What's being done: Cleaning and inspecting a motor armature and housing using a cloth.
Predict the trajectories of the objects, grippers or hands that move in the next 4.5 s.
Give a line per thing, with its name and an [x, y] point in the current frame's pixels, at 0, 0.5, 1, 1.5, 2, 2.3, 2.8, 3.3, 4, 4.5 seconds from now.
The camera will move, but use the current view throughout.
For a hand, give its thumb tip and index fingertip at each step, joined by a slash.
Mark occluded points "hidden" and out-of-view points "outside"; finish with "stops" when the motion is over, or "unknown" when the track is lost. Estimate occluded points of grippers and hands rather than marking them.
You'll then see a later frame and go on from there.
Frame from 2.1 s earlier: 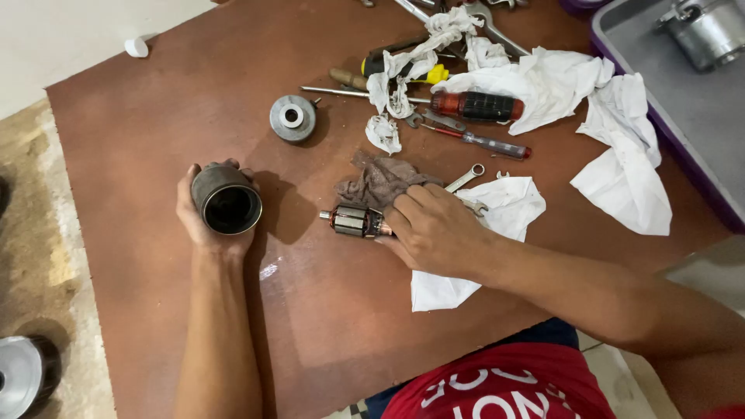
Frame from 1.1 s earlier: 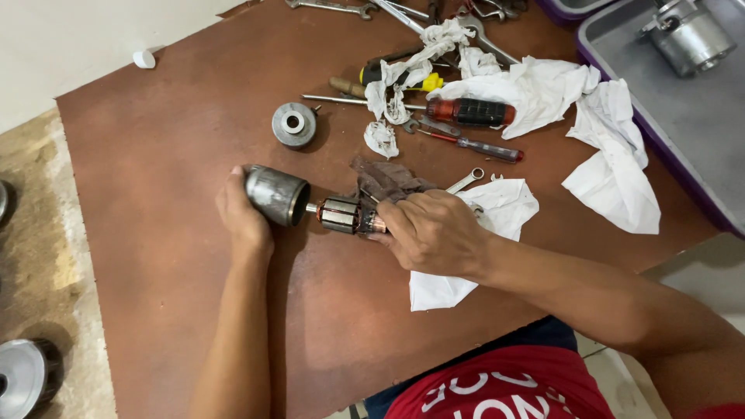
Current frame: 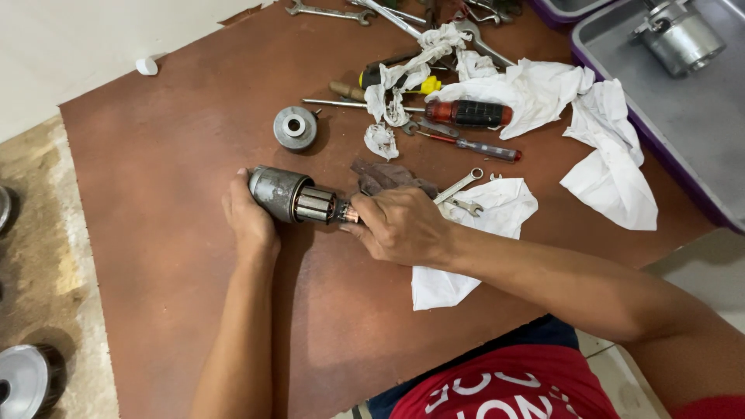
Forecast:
dark metal cylindrical motor housing: [279, 194] [256, 192] [278, 196] [270, 195] [268, 197] [292, 199] [302, 198] [306, 197] [323, 210] [349, 195]
motor armature with copper windings: [320, 206] [332, 196] [321, 205] [315, 214] [326, 209] [337, 207] [343, 211] [350, 207] [369, 220] [385, 198]
left hand: [238, 172]/[252, 177] [213, 177]/[232, 176] [238, 176]/[261, 176] [228, 177]/[249, 173] [226, 175]/[247, 173] [254, 179]/[267, 176] [267, 176]/[280, 176] [270, 183]/[281, 181] [287, 205]/[286, 187] [317, 184]/[315, 161]
right hand: [348, 226]/[359, 208] [358, 217]/[368, 205] [351, 226]/[363, 214] [343, 234]/[355, 221] [350, 226]/[361, 216] [355, 224]/[370, 216] [352, 228]/[368, 221] [359, 219]/[372, 216] [365, 258]/[379, 237] [388, 221]/[393, 198]

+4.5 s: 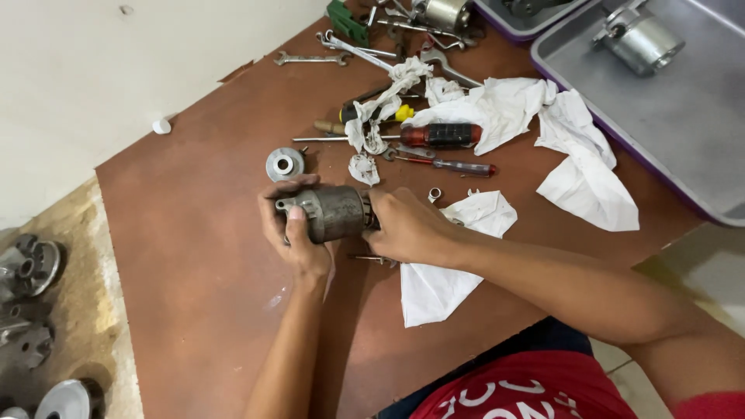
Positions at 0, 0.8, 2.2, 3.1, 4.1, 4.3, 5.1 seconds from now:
dark metal cylindrical motor housing: [328, 214] [326, 197] [306, 205] [319, 204] [323, 208] [307, 205] [314, 207]
motor armature with copper windings: [368, 213] [359, 194] [330, 201] [349, 206] [354, 207] [336, 201] [345, 209]
left hand: [296, 207]/[295, 187] [317, 187]/[307, 178] [273, 191]/[295, 179] [294, 194]/[305, 180] [293, 195]/[309, 182] [272, 194]/[292, 182] [282, 195]/[301, 181]
right hand: [371, 234]/[376, 212] [381, 210]/[380, 190] [350, 223]/[349, 191] [350, 206]/[361, 214] [351, 224]/[365, 217] [374, 205]/[370, 194] [347, 216]/[365, 221]

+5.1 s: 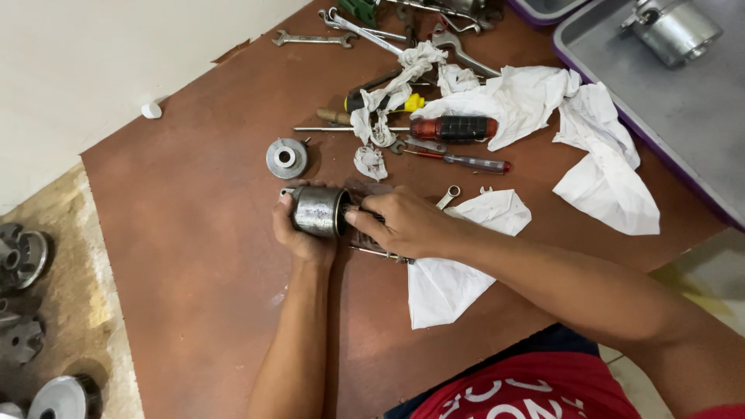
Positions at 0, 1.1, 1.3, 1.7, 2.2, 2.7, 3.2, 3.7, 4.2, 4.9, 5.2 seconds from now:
dark metal cylindrical motor housing: [318, 211] [323, 210] [323, 211] [323, 213] [325, 212] [315, 213] [319, 212] [318, 217] [343, 223] [330, 225] [332, 215]
motor armature with copper windings: [350, 213] [355, 216] [355, 218] [351, 218] [355, 215] [344, 215] [352, 213] [355, 222] [394, 225] [381, 221] [375, 219]
left hand: [284, 198]/[305, 183] [290, 196]/[310, 182] [288, 198]/[311, 183] [289, 198]/[312, 186] [290, 199]/[312, 185] [279, 200]/[305, 184] [286, 199]/[307, 187] [283, 200]/[307, 188] [318, 251]/[330, 180] [275, 224]/[310, 191] [278, 201]/[314, 184]
right hand: [352, 221]/[371, 226] [357, 233]/[372, 218] [354, 233]/[367, 216] [351, 232]/[366, 218] [351, 229]/[367, 220] [356, 227]/[369, 220] [368, 224]/[376, 216] [363, 238]/[364, 214] [375, 232]/[367, 209] [372, 238]/[363, 221] [371, 233]/[363, 219]

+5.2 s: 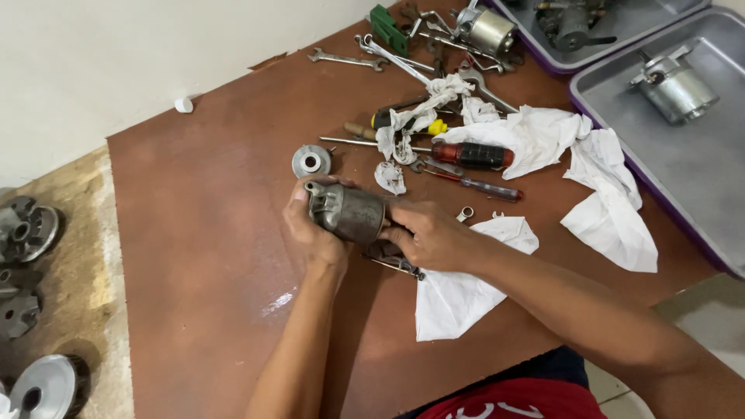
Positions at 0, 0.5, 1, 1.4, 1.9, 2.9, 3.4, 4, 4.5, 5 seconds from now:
dark metal cylindrical motor housing: [347, 213] [343, 214] [337, 212] [339, 210] [335, 210] [333, 211] [333, 210] stops
motor armature with copper windings: [388, 221] [380, 220] [375, 217] [374, 218] [372, 214] stops
left hand: [299, 193]/[332, 182] [300, 196]/[330, 186] [296, 200]/[322, 187] [300, 194]/[326, 182] [294, 196]/[319, 184] stops
right hand: [382, 234]/[376, 220] [380, 232]/[385, 227] [375, 229]/[383, 219] [373, 230]/[385, 222] [372, 229]/[379, 211] [370, 217]/[384, 224] [367, 217]/[379, 221] [382, 225]/[374, 206] [370, 229]/[373, 200] [365, 224]/[372, 209]

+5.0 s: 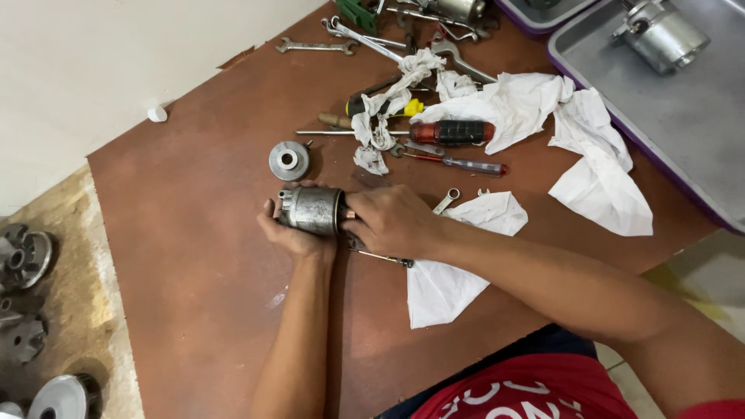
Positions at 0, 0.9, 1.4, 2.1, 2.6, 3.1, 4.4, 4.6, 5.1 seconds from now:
dark metal cylindrical motor housing: [311, 211] [311, 206] [298, 197] [209, 243] [276, 233] stops
motor armature with copper windings: [348, 213] [349, 208] [341, 202] [367, 214] [374, 209] [380, 168] [336, 212] [342, 212] [373, 204]
dirty brown cloth: [369, 182] [369, 182] [369, 182] [369, 182] [369, 182] [369, 182] [375, 207] [386, 201] [381, 180]
left hand: [267, 202]/[297, 186] [268, 198]/[296, 182] [242, 181]/[283, 167] [150, 232]/[187, 218] [277, 220]/[273, 213] [300, 230]/[241, 191] [356, 202]/[336, 175] [365, 211]/[346, 177] [394, 211]/[377, 169]
right hand: [345, 225]/[352, 209] [346, 225]/[352, 197] [341, 213]/[356, 205] [400, 229]/[398, 204] [401, 226]/[404, 200] [414, 190]/[407, 182] [404, 238]/[396, 229] [413, 199]/[410, 194] [381, 188]/[358, 166]

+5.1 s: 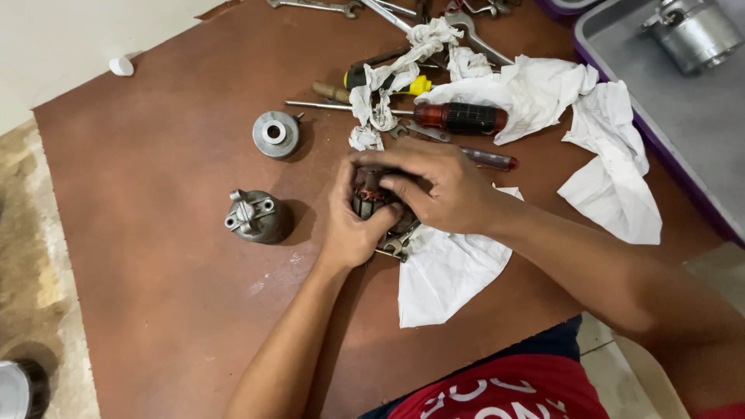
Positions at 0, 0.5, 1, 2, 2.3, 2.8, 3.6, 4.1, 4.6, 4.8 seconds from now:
motor armature with copper windings: [371, 198] [383, 202] [382, 207] [400, 208] [402, 208] [404, 205] [396, 203] [398, 194] stops
dirty brown cloth: [390, 178] [403, 172] [401, 176] [411, 176] [411, 174] [409, 176] [415, 173] [398, 172] stops
left hand: [393, 208]/[378, 159] [407, 212]/[396, 160] [404, 215]/[394, 162] [424, 209]/[389, 151] [422, 210]/[386, 150] [420, 210]/[376, 147] [424, 226]/[401, 149] [408, 205]/[387, 175] [411, 198]/[390, 179] [410, 200]/[386, 182]
right hand: [384, 184]/[362, 158] [390, 183]/[387, 172] [390, 192]/[382, 177] [399, 191]/[399, 179] [397, 188]/[406, 184] [404, 188]/[410, 185] [403, 184]/[404, 176] [398, 174]/[402, 177] [399, 171]/[411, 178] [408, 178]/[410, 181]

